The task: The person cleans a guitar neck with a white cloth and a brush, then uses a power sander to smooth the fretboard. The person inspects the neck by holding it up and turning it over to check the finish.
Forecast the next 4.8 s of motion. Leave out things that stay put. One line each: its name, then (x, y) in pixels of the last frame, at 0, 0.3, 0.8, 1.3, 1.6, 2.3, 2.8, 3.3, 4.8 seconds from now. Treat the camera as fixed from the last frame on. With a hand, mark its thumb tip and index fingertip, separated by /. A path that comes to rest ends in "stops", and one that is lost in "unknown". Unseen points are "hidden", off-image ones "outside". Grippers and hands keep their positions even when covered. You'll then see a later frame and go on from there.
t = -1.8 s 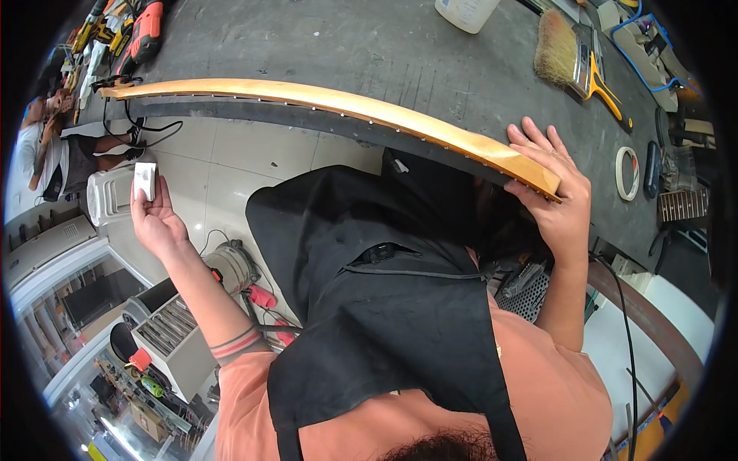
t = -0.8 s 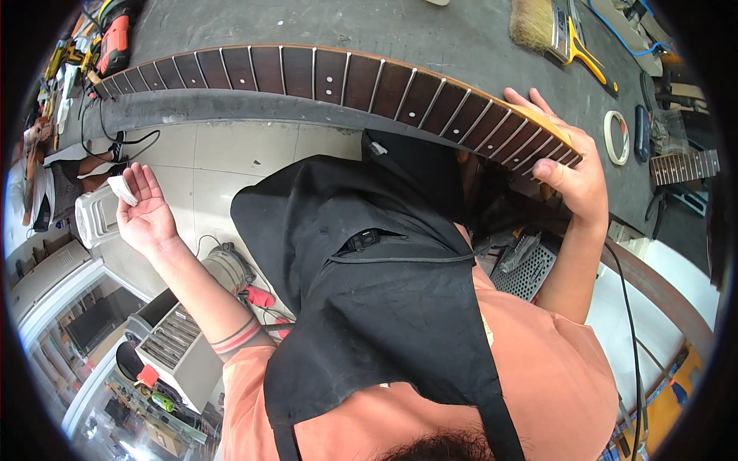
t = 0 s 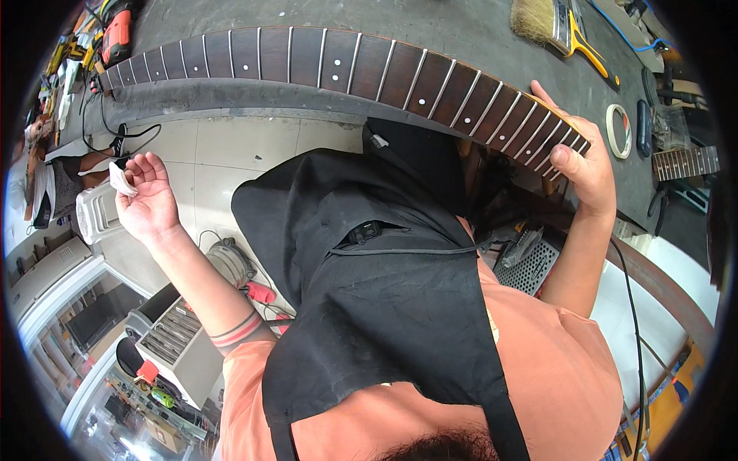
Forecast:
maple guitar neck with dark fretboard: (323, 59) (321, 62) (313, 74) (323, 86) (334, 94) (334, 96) (331, 96) (299, 92) (170, 84)
folded white cloth: (121, 180) (121, 182) (122, 179) (114, 184) (111, 193) (111, 191) (109, 190) (116, 172) (121, 241)
left hand: (122, 186)/(127, 178) (122, 186)/(128, 181) (123, 181)/(130, 177) (116, 185)/(123, 185) (115, 191)/(120, 188) (113, 187)/(120, 189) (111, 188)/(118, 190) (118, 173)/(125, 167) (115, 252)/(112, 235)
right hand: (553, 157)/(525, 111) (549, 155)/(521, 112) (535, 161)/(519, 113) (534, 167)/(512, 118) (521, 162)/(514, 115) (517, 161)/(512, 113) (517, 161)/(513, 114) (514, 136)/(508, 89) unknown

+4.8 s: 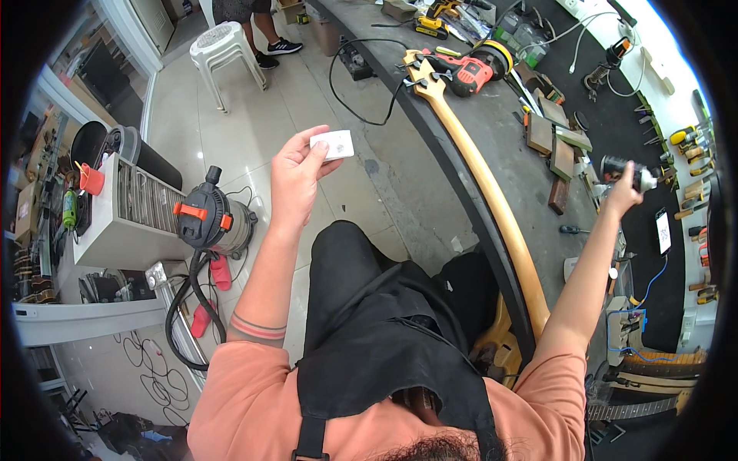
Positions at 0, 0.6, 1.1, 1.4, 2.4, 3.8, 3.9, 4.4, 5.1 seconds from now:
maple guitar neck with dark fretboard: (487, 182) (487, 182) (487, 182) (487, 182) (487, 182) (489, 228) (482, 230) (467, 232) (477, 236)
folded white cloth: (333, 145) (305, 164) (261, 182) (254, 184) hidden (287, 187) (287, 186) (296, 134) (548, 275)
black aerosol spray can: (626, 174) (343, 196) (292, 207) (286, 207) (565, 134) (604, 226) (604, 226) hidden hidden
left hand: (323, 140)/(328, 127) (298, 165)/(299, 152) (250, 188)/(256, 168) (245, 191)/(250, 171) (255, 279)/(256, 279) (280, 186)/(286, 181) (282, 187)/(288, 180) (288, 137)/(297, 130) (530, 273)/(551, 275)
right hand: (629, 161)/(636, 169) (333, 204)/(336, 147) (285, 218)/(275, 174) (279, 216)/(269, 173) (552, 123)/(597, 127) (524, 357)/(558, 338) (524, 357)/(552, 340) (526, 354)/(546, 340) (528, 353)/(543, 346)

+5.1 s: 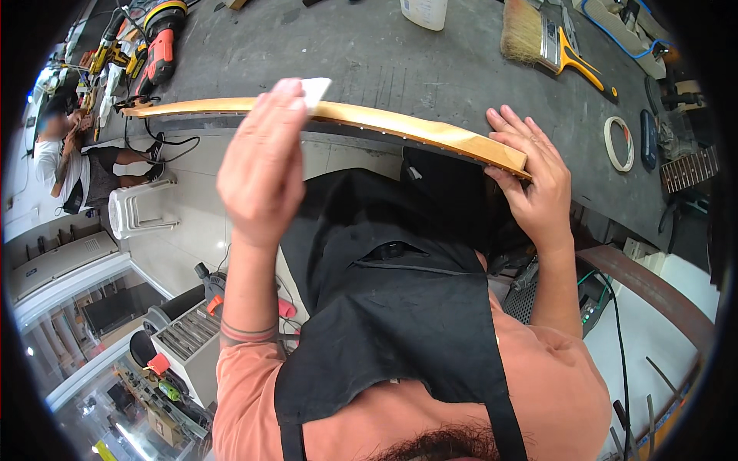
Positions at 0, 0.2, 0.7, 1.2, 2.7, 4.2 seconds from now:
folded white cloth: (312, 91) (443, 125) (487, 150) (460, 129) (256, 105) (469, 123)
left hand: (288, 124)/(300, 93) (417, 171)/(442, 145) (460, 192)/(480, 171) (426, 172)/(458, 144) (245, 145)/(261, 113) (437, 159)/(478, 135)

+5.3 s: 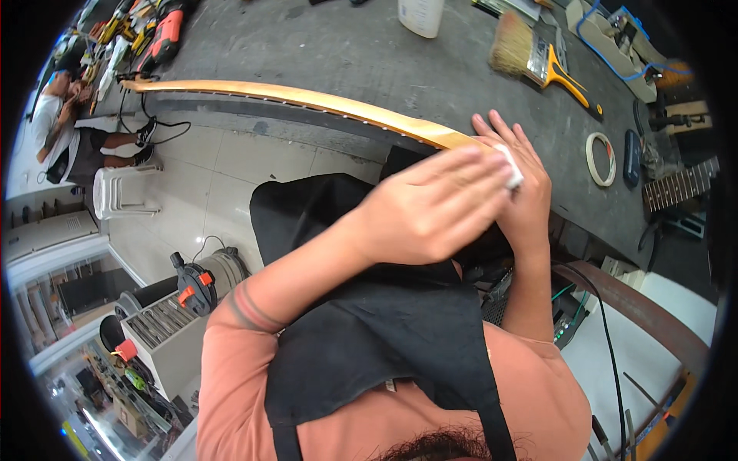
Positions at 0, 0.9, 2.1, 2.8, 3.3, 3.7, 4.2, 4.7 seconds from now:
maple guitar neck with dark fretboard: (311, 100) (292, 75) (293, 91) (290, 77) (316, 87) (332, 94) (280, 77) (280, 77)
folded white cloth: (509, 166) (158, 128) hidden hidden hidden hidden hidden hidden
wide paintbrush with yellow handle: (541, 62) (541, 62) (541, 62) (541, 62) (541, 62) (549, 70) (554, 83) (302, 73)
left hand: (477, 210)/(497, 187) (143, 148)/(148, 129) outside (183, 81)/(180, 62) (178, 93)/(185, 74) (181, 76)/(182, 62) (459, 146)/(543, 107) (313, 59)/(327, 47)
right hand: (473, 161)/(478, 138) (485, 161)/(487, 132) (486, 177)/(487, 139) (489, 162)/(494, 127) (521, 148)/(534, 159) (574, 96)/(582, 87) (595, 160)/(605, 142) (529, 178)/(532, 167)

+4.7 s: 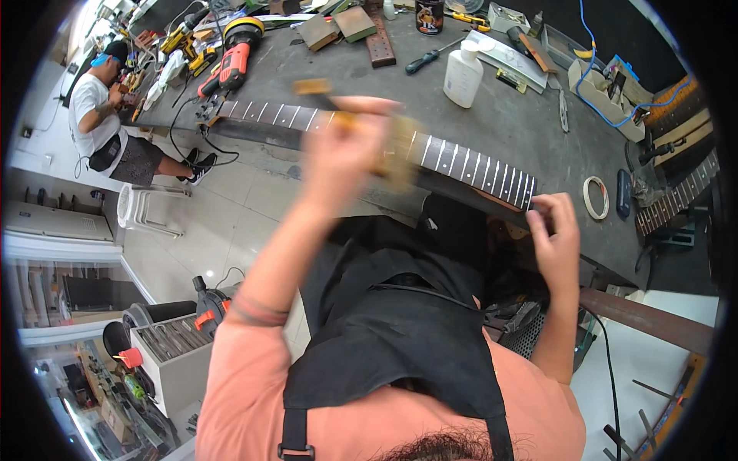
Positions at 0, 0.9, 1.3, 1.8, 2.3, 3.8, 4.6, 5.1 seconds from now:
wide paintbrush with yellow handle: (363, 129) (217, 128) (233, 144) (438, 160) (514, 201) (490, 177) (450, 233) (607, 190)
left hand: (378, 119)/(387, 111) (209, 119)/(210, 113) (224, 138)/(223, 127) (432, 175)/(430, 166) (513, 213)/(517, 186) (507, 168)/(504, 151) (484, 241)/(483, 236) (335, 155)/(362, 179)
right hand: (536, 213)/(537, 204) (536, 207)/(540, 212) (541, 208)/(544, 216) (545, 213)/(543, 209) (539, 212)/(536, 208) (545, 211)/(547, 204) (554, 209)/(553, 204) (627, 209)/(613, 189)

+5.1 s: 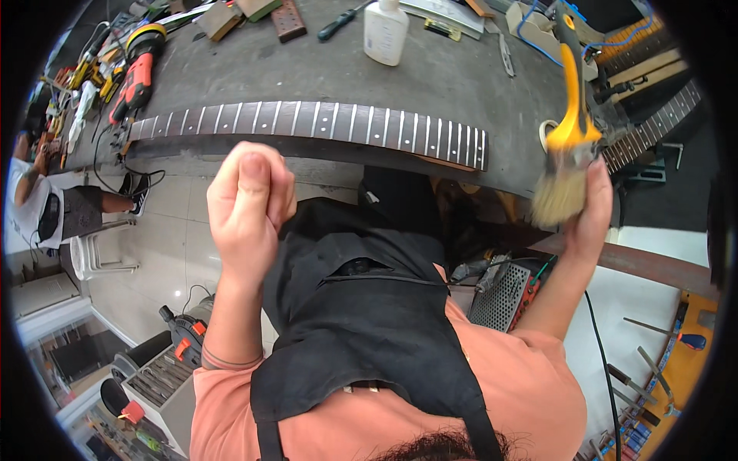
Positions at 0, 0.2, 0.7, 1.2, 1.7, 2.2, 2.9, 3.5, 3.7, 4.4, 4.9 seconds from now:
wide paintbrush with yellow handle: (571, 138) (556, 103) (543, 93) stops
red power sander with yellow pad: (138, 76) (138, 76) (138, 76) (138, 76) (138, 76) (138, 76) (140, 82) (119, 75) (68, 101) (83, 136) (88, 132)
left hand: (245, 155)/(284, 175) (250, 177)/(257, 164) (259, 187)/(252, 133) (306, 162)/(288, 112) (290, 171)/(284, 124) (298, 170)/(295, 125) (124, 112)/(123, 79) (99, 96)/(105, 55) (70, 110)/(56, 88) (85, 171)/(79, 166) (90, 165)/(84, 167)
right hand: (598, 159)/(577, 138) (579, 120)/(565, 117) (511, 126)/(525, 89) (416, 167)/(396, 140) (527, 147)/(527, 134) (517, 147)/(517, 136) (359, 166)/(338, 160) (265, 154)/(241, 146) (260, 159)/(236, 146) (243, 175)/(220, 154) (243, 177)/(220, 152)

